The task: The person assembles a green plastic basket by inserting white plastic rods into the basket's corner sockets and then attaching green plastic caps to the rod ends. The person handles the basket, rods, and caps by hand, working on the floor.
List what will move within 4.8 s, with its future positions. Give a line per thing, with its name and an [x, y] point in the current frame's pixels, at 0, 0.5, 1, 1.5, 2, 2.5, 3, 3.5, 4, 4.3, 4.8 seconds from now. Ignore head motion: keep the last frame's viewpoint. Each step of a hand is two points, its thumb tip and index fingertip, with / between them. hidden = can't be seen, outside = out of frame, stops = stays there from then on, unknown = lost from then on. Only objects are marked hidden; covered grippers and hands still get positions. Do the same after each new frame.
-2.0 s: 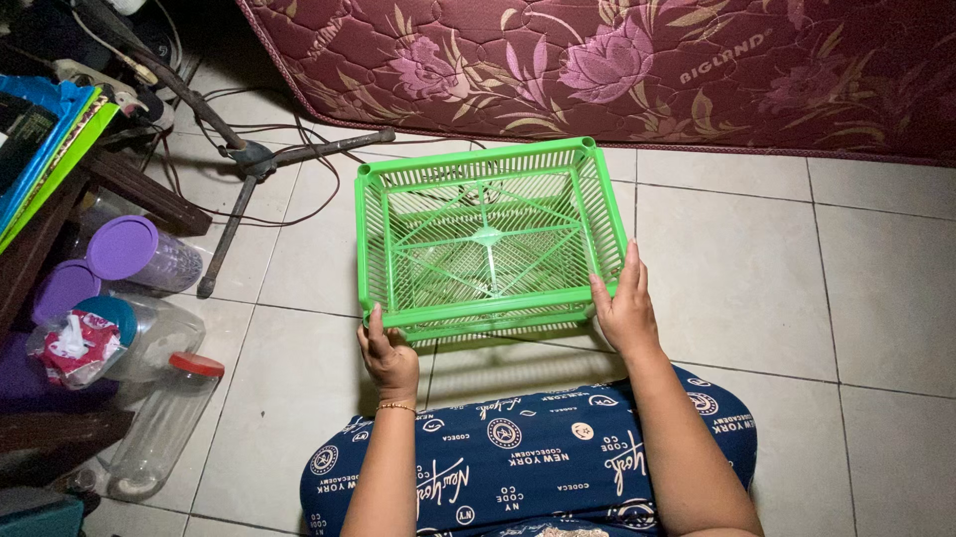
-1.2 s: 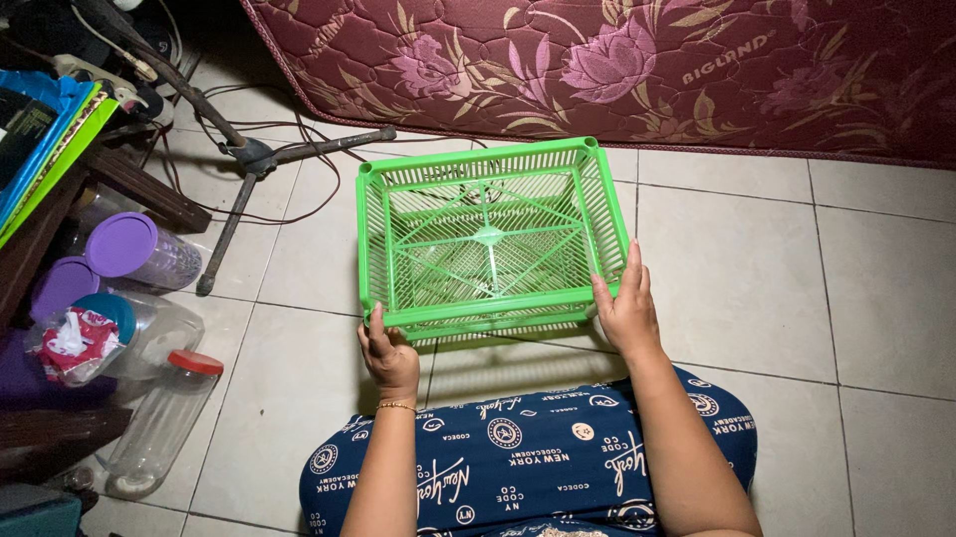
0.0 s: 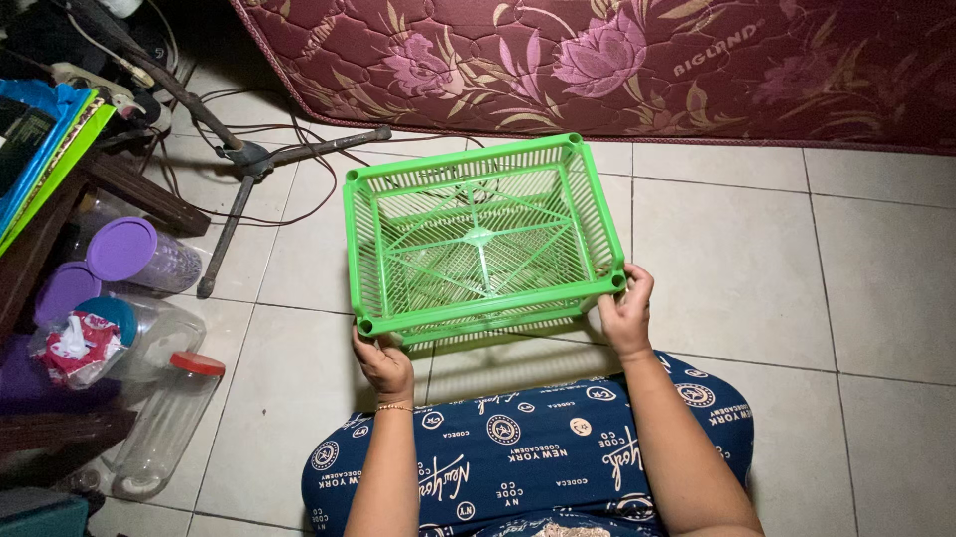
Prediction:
green plastic basket tray: [480, 236] [469, 242] [464, 246] [461, 248] [461, 250] [458, 249] [431, 250] [385, 261] [385, 269] [381, 273] [401, 267]
green plastic basket with upright rods: [482, 270] [476, 275] [473, 278] [471, 280] [470, 291] [468, 295] [447, 286] [409, 293] [403, 296] [403, 299] [411, 296]
left hand: [380, 339]/[354, 321] [372, 350]/[350, 334] [367, 344]/[352, 335] [360, 345]/[347, 335] [352, 348]/[335, 339] [351, 344]/[337, 338] [412, 351]/[356, 354] [499, 368]/[492, 357] [493, 384]/[488, 377] [483, 386]/[485, 375] [500, 386]/[505, 371]
right hand: [602, 290]/[623, 264] [602, 296]/[606, 271] [596, 294]/[600, 274] [595, 307]/[593, 277] [599, 301]/[599, 277] [589, 292]/[588, 291] [545, 316]/[544, 308] [503, 370]/[498, 349] [513, 239]/[526, 208] [520, 227]/[514, 215] [539, 224]/[535, 209]

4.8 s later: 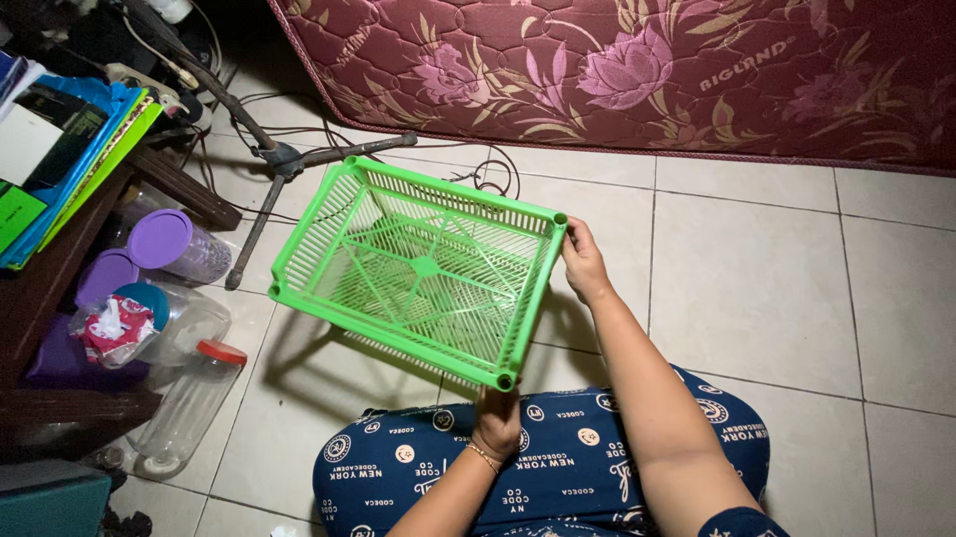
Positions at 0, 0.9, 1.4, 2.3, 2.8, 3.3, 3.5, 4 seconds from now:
green plastic basket tray: [423, 268] [441, 265] [516, 233] [562, 253] [553, 258] [532, 265] stops
green plastic basket with upright rods: [430, 297] [450, 301] [516, 272] [545, 297] [543, 299] [528, 301] stops
left hand: [513, 390]/[518, 376] [490, 375]/[474, 355] [419, 352]/[401, 323] [434, 300]/[405, 277] [420, 294]/[410, 270] [378, 310]/[389, 300] [381, 312]/[391, 304] [385, 313]/[395, 308]
right hand: [560, 233]/[556, 218] [549, 354]/[545, 348] [659, 251]/[653, 255] [595, 311]/[618, 299] [576, 330]/[592, 312] [555, 348]/[575, 325] [559, 352]/[576, 324] [565, 351]/[582, 314]

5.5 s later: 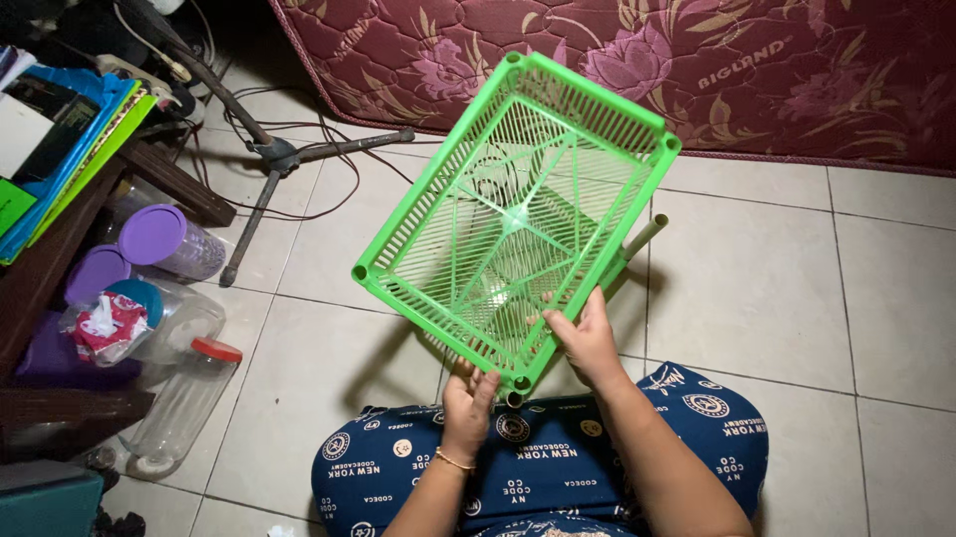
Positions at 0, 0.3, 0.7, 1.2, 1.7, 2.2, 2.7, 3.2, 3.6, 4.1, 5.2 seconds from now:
green plastic basket tray: [515, 219] [470, 195] [300, 194] [337, 256] [355, 237] stops
green plastic basket with upright rods: [520, 294] [520, 294] [520, 294] [520, 294] [521, 286] [502, 300] [501, 282] [500, 273] stops
white plastic rod: [644, 237] [644, 237] [644, 237] [644, 237] [644, 237] [633, 285] [631, 277] [627, 267] stops
white plastic rod: [514, 403] [514, 403] [514, 403] [514, 403] [514, 403] [441, 395] [427, 377] [423, 358] stops
left hand: [489, 369]/[489, 351] [455, 356]/[455, 346] [329, 327]/[322, 332] [346, 327]/[349, 333] [406, 326]/[410, 343] [437, 347]/[416, 327] [424, 331]/[410, 332] [424, 322]/[414, 324] stops
right hand: [548, 313]/[563, 280] [526, 313]/[542, 267] [542, 343]/[545, 318] [534, 361]/[535, 343] [530, 384]/[523, 360] [594, 296]/[599, 295] [622, 285]/[647, 279] [617, 270]/[636, 270] [619, 273]/[631, 264] [613, 269]/[636, 263] [610, 259]/[636, 263]

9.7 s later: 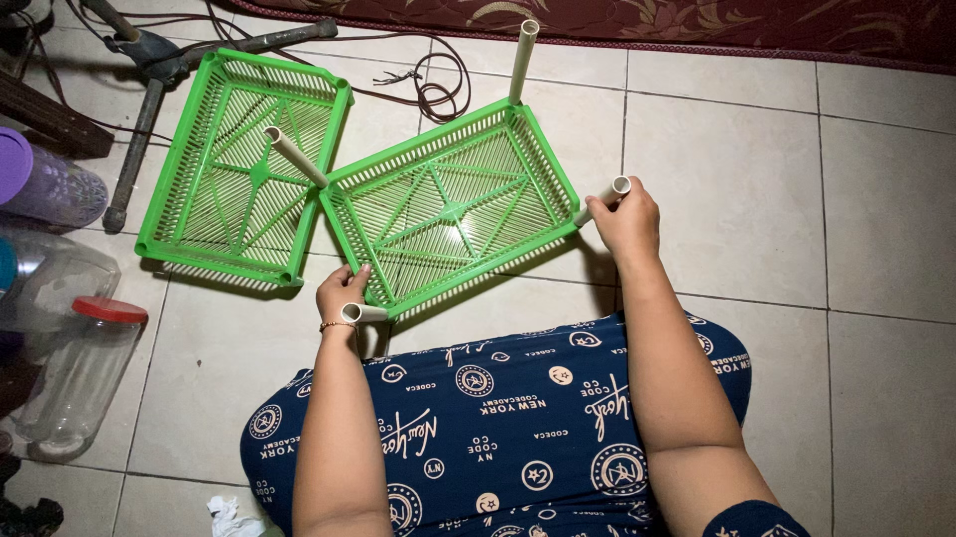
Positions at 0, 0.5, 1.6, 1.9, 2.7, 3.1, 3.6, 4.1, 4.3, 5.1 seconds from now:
white plastic rod: [603, 201] [604, 201] [604, 201] [606, 200] [624, 178] [624, 171] [630, 166] [627, 164] [611, 178] [611, 178]
left hand: [368, 268]/[359, 268] [368, 267]/[359, 268] [369, 268]/[359, 268] [368, 267]/[358, 267] [369, 268]/[359, 268] [369, 269]/[359, 268] [369, 270]/[362, 268] [368, 270]/[362, 268] [373, 270]/[365, 269] [388, 271]/[384, 267]
right hand: [586, 201]/[614, 197] [586, 200]/[610, 197] [590, 197]/[613, 195] [593, 195]/[616, 193] [636, 175]/[637, 170] [621, 204]/[638, 205] [617, 204]/[630, 210] [619, 196]/[642, 199] [618, 182]/[639, 176] [391, 332]/[401, 295]

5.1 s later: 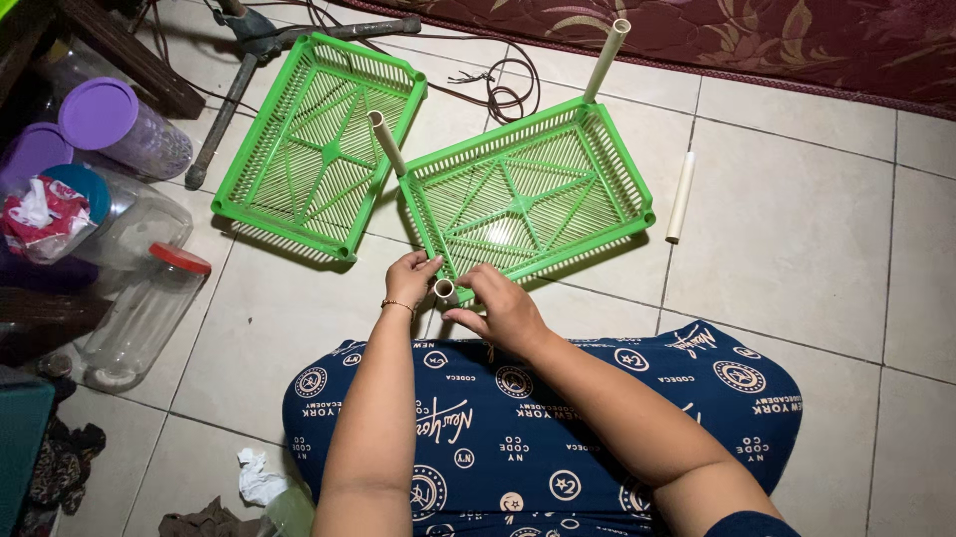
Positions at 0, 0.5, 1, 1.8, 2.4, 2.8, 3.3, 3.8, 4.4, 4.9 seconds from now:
green plastic basket with upright rods: [523, 204] [524, 203] [521, 202] [523, 202] [522, 202] [525, 200] [522, 201] [525, 198] [551, 170] [557, 168]
white plastic rod: [445, 291] [449, 291] [451, 291] [456, 293] [452, 291] [453, 292] [451, 290] [453, 288] [489, 201] [464, 201]
left hand: [439, 258]/[434, 255] [441, 259]/[437, 255] [442, 260]/[439, 255] [443, 260]/[440, 256] [442, 259]/[439, 254] [444, 260]/[441, 255] [443, 259]/[440, 253] [443, 259]/[439, 254] [481, 281]/[477, 260] [493, 280]/[486, 261]
right hand: [445, 317]/[460, 283] [452, 306]/[453, 282] [448, 301]/[453, 285] [460, 307]/[454, 289] [443, 304]/[462, 291] [447, 305]/[459, 293] [442, 303]/[461, 292] [448, 302]/[455, 291] [479, 234]/[488, 222] [468, 249]/[488, 235]

